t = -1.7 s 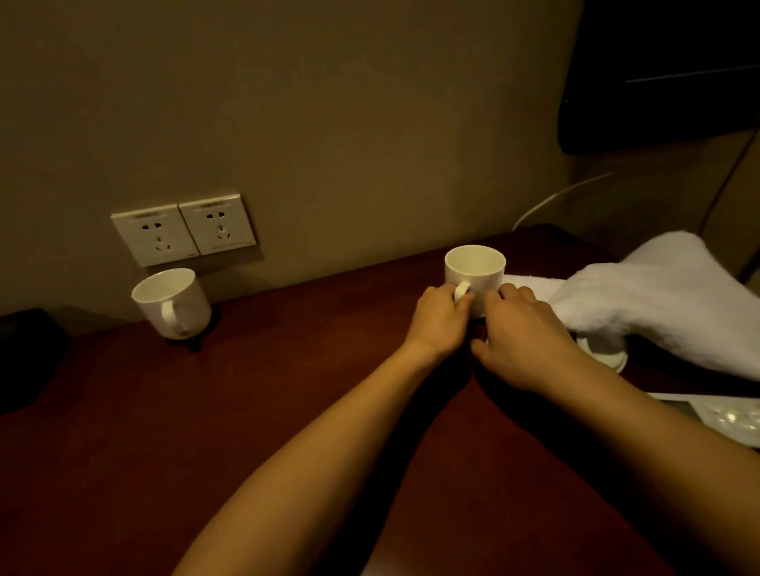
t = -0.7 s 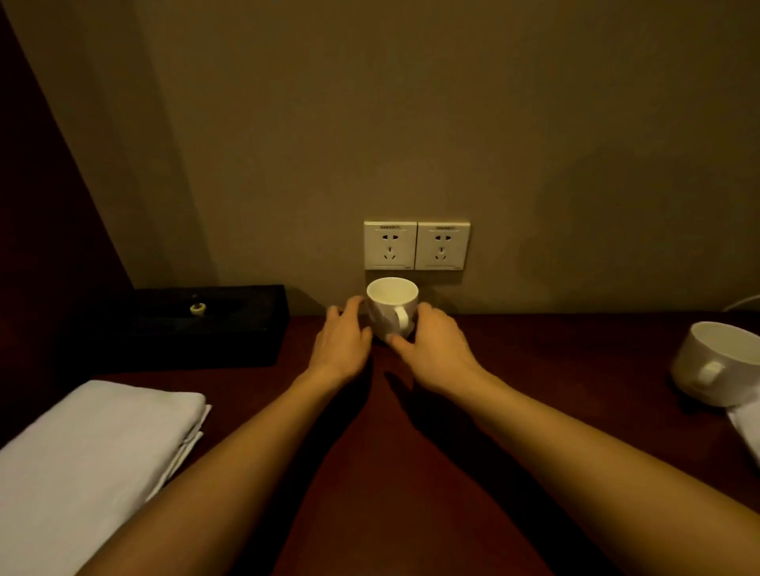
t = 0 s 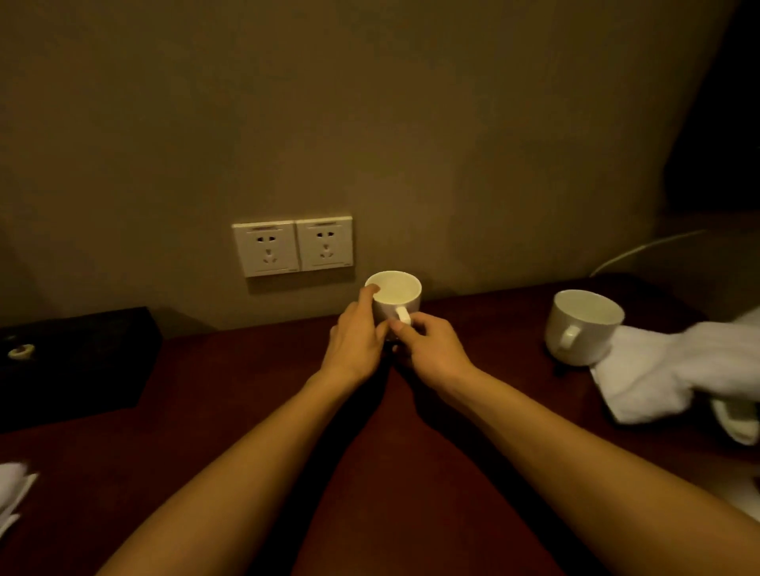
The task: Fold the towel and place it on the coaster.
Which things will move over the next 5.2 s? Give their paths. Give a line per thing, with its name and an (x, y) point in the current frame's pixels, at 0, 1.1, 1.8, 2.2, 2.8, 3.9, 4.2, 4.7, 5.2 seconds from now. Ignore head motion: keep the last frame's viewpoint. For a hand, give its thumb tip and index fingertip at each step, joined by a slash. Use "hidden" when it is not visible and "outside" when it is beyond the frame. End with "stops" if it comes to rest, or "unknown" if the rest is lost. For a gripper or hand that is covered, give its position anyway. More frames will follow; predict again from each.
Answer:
white ceramic mug: (394, 299) (513, 305) stops
black tissue box: (65, 366) (65, 366) (130, 354) (148, 357) (391, 316) (733, 359) (752, 365) (651, 348) (651, 348)
left hand: (390, 317)/(376, 285) (318, 318)/(279, 278) outside outside (345, 346)/(323, 287) (721, 349)/(692, 310) (719, 349)/(697, 304) (643, 380)/(594, 322) outside
right hand: (391, 320)/(383, 333) (319, 333)/(373, 311) (40, 393)/(106, 325) (94, 382)/(166, 314) (451, 362)/(493, 305) outside outside (689, 426)/(711, 358) outside/(107, 472)

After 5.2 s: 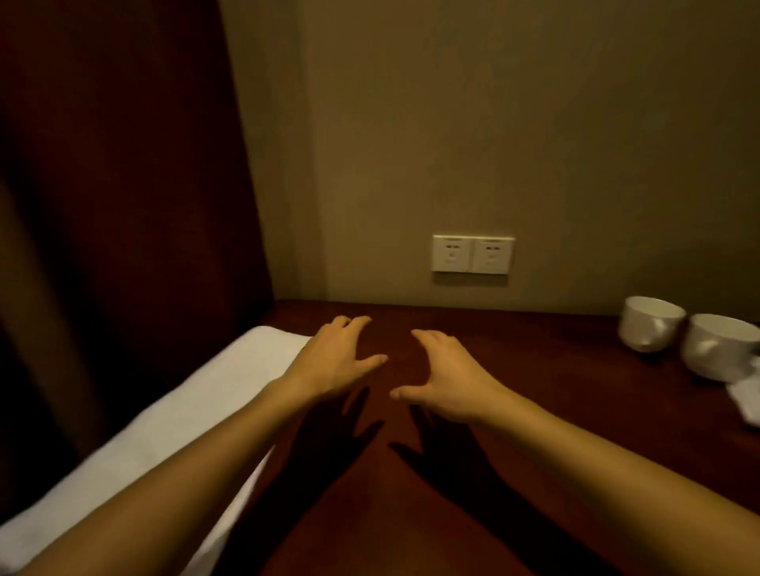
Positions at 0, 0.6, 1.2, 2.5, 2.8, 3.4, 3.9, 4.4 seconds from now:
white folded towel: (178, 422) (163, 454) (364, 385) (381, 390) (389, 393) (562, 356) outside outside
left hand: (384, 355)/(363, 312) (236, 474)/(221, 421) (363, 318)/(368, 304) (348, 363)/(334, 375) (331, 364)/(301, 336) (515, 285)/(507, 249) outside outside
right hand: (382, 393)/(408, 324) (253, 407)/(241, 399) (418, 324)/(416, 311) (409, 365)/(448, 396) (443, 377)/(494, 357) (646, 319)/(669, 310) outside outside

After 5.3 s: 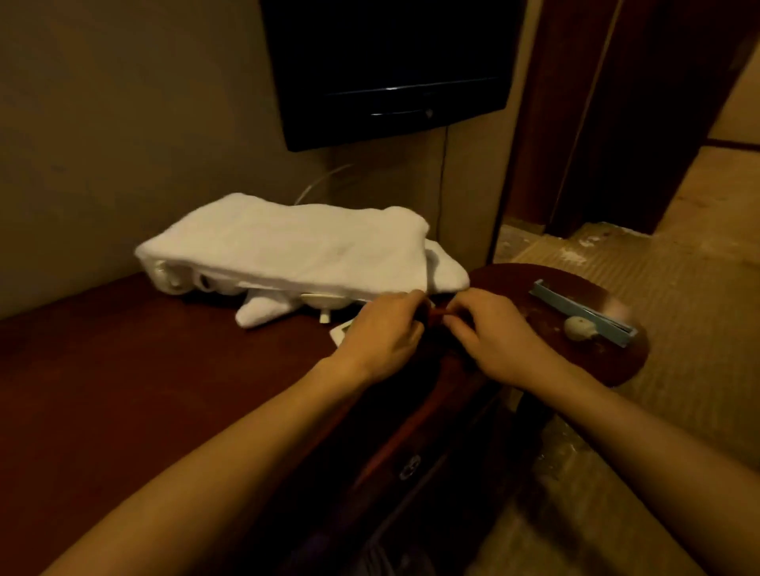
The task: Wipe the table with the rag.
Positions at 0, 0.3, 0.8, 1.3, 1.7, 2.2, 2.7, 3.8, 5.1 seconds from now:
dark red rag: (441, 338) (202, 380) outside outside outside outside outside outside outside
left hand: (419, 324)/(427, 321) (190, 370)/(189, 342) outside outside outside outside outside outside outside
right hand: (448, 316)/(451, 320) (198, 339)/(207, 350) outside outside outside outside outside outside outside

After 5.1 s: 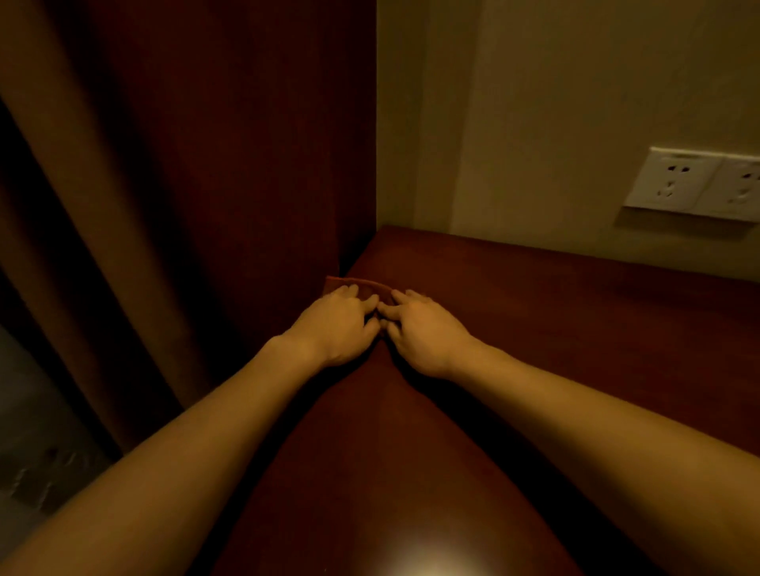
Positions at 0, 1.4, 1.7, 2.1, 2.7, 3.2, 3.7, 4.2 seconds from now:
dark red rag: (369, 298) (341, 350) (339, 346) (304, 437) (245, 559) (265, 474) outside (476, 476)
left hand: (378, 312)/(377, 286) (357, 372)/(355, 336) (350, 366)/(353, 331) (320, 472)/(326, 414) outside/(278, 527) (270, 506)/(286, 447) outside (476, 497)/(461, 478)
right hand: (383, 318)/(376, 301) (360, 380)/(353, 356) (357, 374)/(353, 351) (329, 481)/(325, 438) outside (283, 515)/(287, 482) outside (497, 509)/(492, 498)

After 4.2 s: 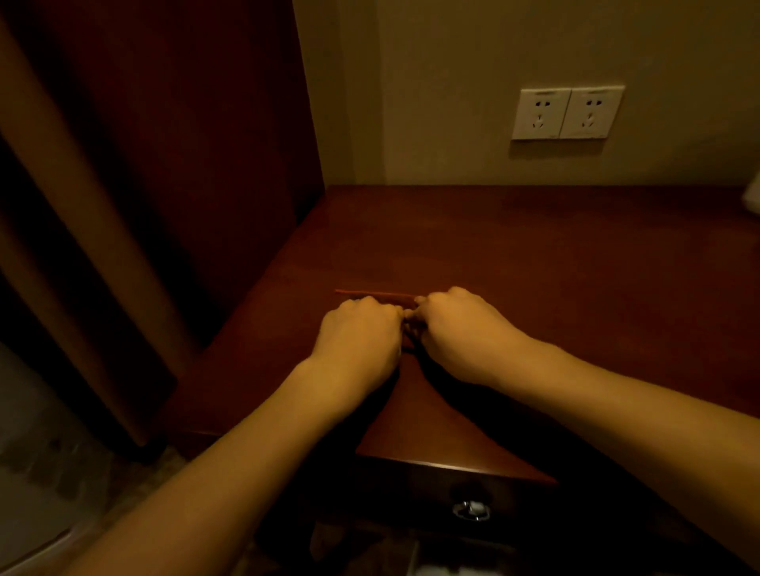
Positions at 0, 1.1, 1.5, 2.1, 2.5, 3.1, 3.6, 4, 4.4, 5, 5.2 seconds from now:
dark red rag: (400, 310) (417, 311) (413, 254) (410, 228) (418, 257) (410, 201) (416, 188) (447, 207) (470, 210) (480, 187) (479, 187)
left hand: (399, 317)/(393, 317) (420, 329)/(416, 293) (417, 269)/(414, 242) (415, 241)/(408, 228) (423, 272)/(423, 246) (414, 210)/(411, 198) (417, 192)/(416, 186) (452, 214)/(450, 203) (474, 216)/(468, 210) (480, 188)/(473, 190) (480, 193)/(474, 194)
right hand: (413, 322)/(416, 328) (434, 326)/(425, 293) (429, 268)/(424, 245) (426, 243)/(420, 224) (435, 270)/(426, 249) (422, 207)/(417, 197) (425, 191)/(423, 191) (460, 214)/(454, 208) (479, 217)/(471, 207) (487, 189)/(479, 185) (488, 193)/(483, 192)

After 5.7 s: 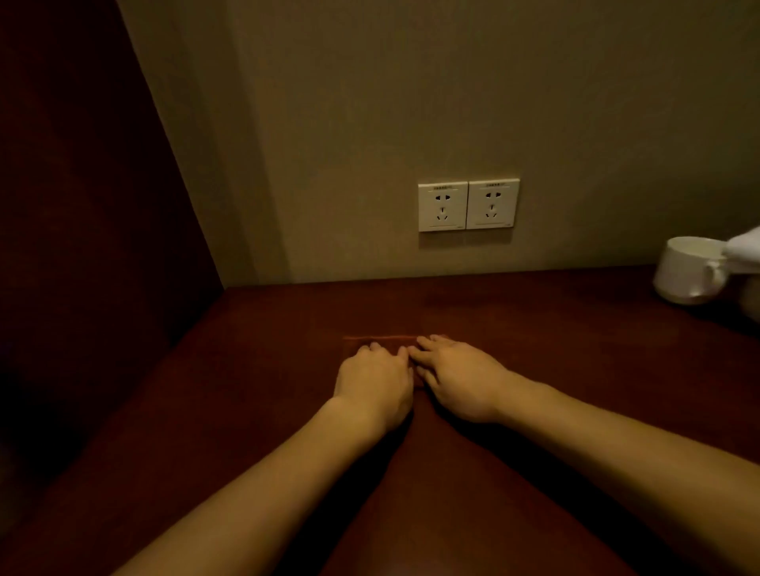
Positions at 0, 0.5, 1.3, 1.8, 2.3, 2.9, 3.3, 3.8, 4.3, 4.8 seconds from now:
dark red rag: (400, 348) (397, 334) (390, 387) (401, 469) (388, 377) (402, 561) outside outside outside outside
left hand: (408, 363)/(405, 340) (400, 338)/(392, 335) (402, 403)/(400, 374) (420, 495)/(409, 441) (396, 394)/(386, 370) outside/(415, 515) outside outside/(407, 503) outside outside
right hand: (416, 366)/(405, 344) (405, 346)/(395, 327) (408, 415)/(398, 379) (418, 510)/(401, 448) (402, 399)/(391, 368) outside/(415, 516) outside outside/(407, 516) outside outside

